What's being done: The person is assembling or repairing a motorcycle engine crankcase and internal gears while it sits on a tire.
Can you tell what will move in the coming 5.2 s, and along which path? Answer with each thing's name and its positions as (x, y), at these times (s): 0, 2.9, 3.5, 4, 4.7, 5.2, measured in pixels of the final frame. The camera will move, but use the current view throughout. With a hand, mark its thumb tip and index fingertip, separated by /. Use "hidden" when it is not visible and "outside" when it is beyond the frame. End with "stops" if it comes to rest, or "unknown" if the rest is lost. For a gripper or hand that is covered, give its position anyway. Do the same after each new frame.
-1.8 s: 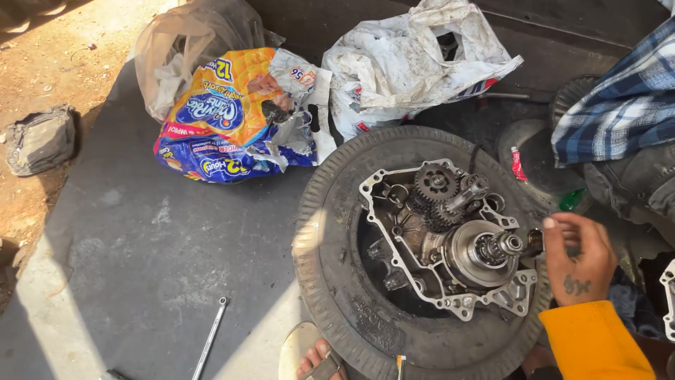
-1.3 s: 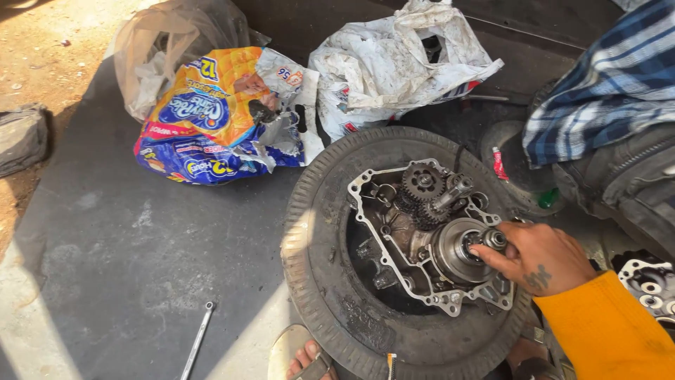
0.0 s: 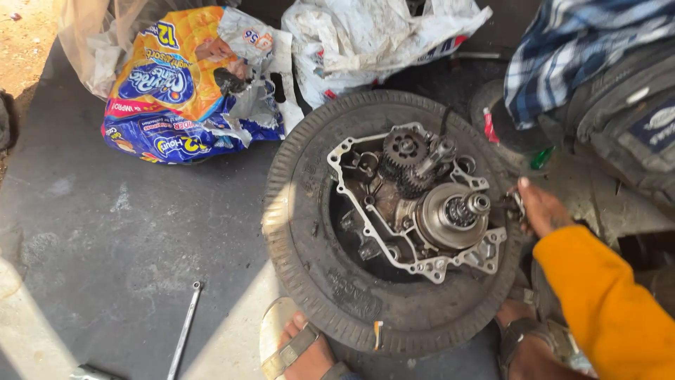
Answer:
right hand: (521, 181)/(508, 194) (493, 200)/(488, 210) (496, 199)/(487, 202) (525, 201)/(511, 206) (500, 202)/(492, 206) (498, 196)/(498, 207)

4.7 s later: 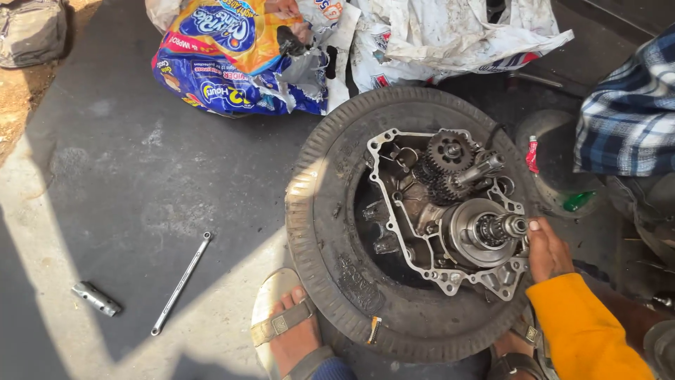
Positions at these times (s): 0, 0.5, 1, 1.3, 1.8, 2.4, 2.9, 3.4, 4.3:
left hand: (301, 308)/(295, 290) (302, 305)/(296, 289) (301, 305)/(298, 286) (297, 301)/(292, 282) (296, 305)/(293, 281) (299, 306)/(297, 281) (301, 296)/(296, 284) (300, 293)/(297, 290) (299, 291)/(297, 289)
right hand: (537, 223)/(526, 225) (537, 217)/(532, 227) (541, 207)/(532, 209) (526, 220)/(528, 213) (525, 245)/(529, 200) (503, 236)/(521, 209) (518, 245)/(487, 214) (496, 198)/(536, 222) (511, 252)/(491, 212)

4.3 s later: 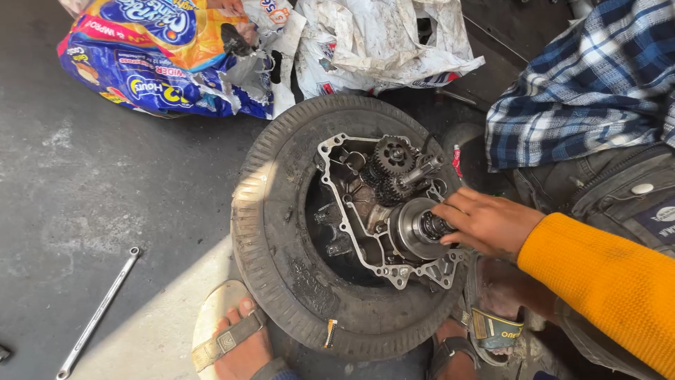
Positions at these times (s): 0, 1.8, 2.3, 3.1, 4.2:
steel crankshaft with round flywheel and gear: (425, 227) (407, 186) (415, 191) (414, 192) (407, 184)
piston with connecting rod: hidden (453, 189) (444, 201) (445, 200) (451, 204)
right hand: (448, 248)/(430, 214) (447, 209)/(446, 179) (441, 214)/(436, 189) (439, 214)/(439, 190) (445, 217)/(443, 191)

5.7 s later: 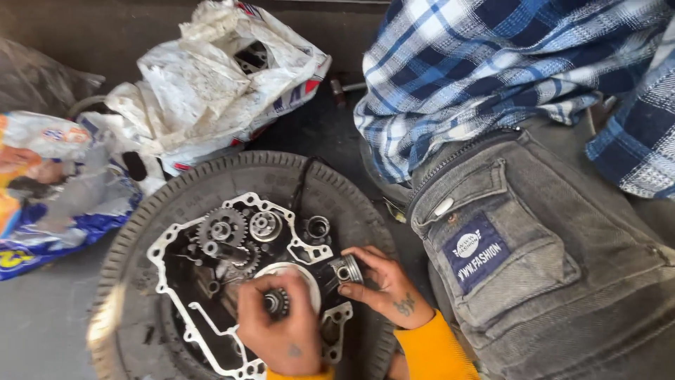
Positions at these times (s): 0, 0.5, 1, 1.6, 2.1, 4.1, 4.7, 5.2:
piston with connecting rod: (345, 271) (342, 280) (344, 276) (361, 267) (376, 273) (398, 266) stops
left hand: (295, 271)/(284, 275) (317, 292)/(290, 306) (302, 257)/(286, 274) (301, 306)/(278, 283) (291, 323)/(278, 285) unknown
right hand: (343, 291)/(339, 256) (337, 299)/(337, 259) (339, 299)/(339, 258) (355, 285)/(357, 249) (371, 291)/(373, 255) (415, 325)/(419, 311) (412, 325)/(420, 307) (413, 325)/(424, 308)

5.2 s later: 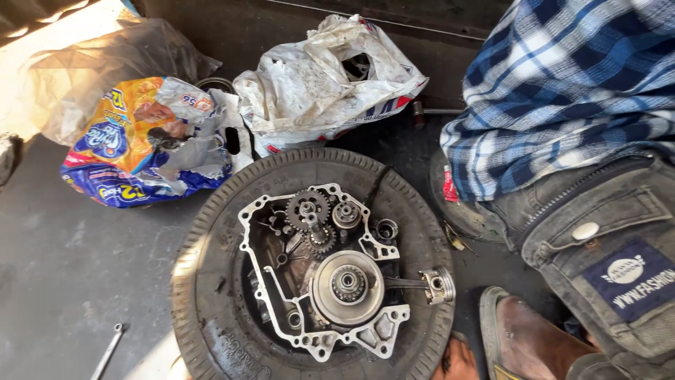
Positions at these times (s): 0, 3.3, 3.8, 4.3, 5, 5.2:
piston with connecting rod: (437, 285) (413, 287) (413, 288) (409, 290) (405, 287) (402, 285)
right hand: (427, 351)/(442, 337) (420, 268)/(412, 269) (421, 271)/(413, 271) (417, 275)/(408, 275) (413, 268)/(404, 270) (412, 267)/(405, 270)

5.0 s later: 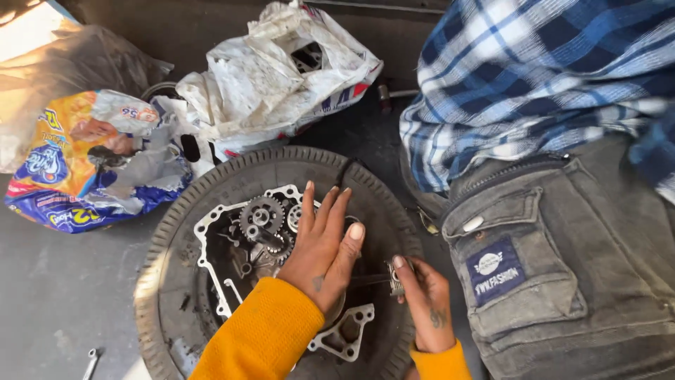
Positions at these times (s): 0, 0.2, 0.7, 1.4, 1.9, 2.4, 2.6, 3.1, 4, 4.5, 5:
left hand: (357, 226)/(342, 190) (363, 229)/(347, 194) (359, 229)/(340, 196) (362, 229)/(342, 198) (362, 231)/(343, 197) (372, 239)/(344, 199) (371, 238)/(343, 197) (373, 244)/(347, 202) (367, 241)/(343, 200) (368, 239)/(346, 202) (365, 240)/(347, 204)
right hand: (397, 261)/(389, 263) (396, 259)/(390, 263) (390, 261)/(384, 260) (395, 260)/(387, 262) (398, 279)/(397, 262) (377, 279)/(383, 272) (379, 282)/(386, 271) (378, 280)/(379, 269) (376, 282)/(381, 275) (379, 279)/(381, 276) (384, 278)/(383, 272)

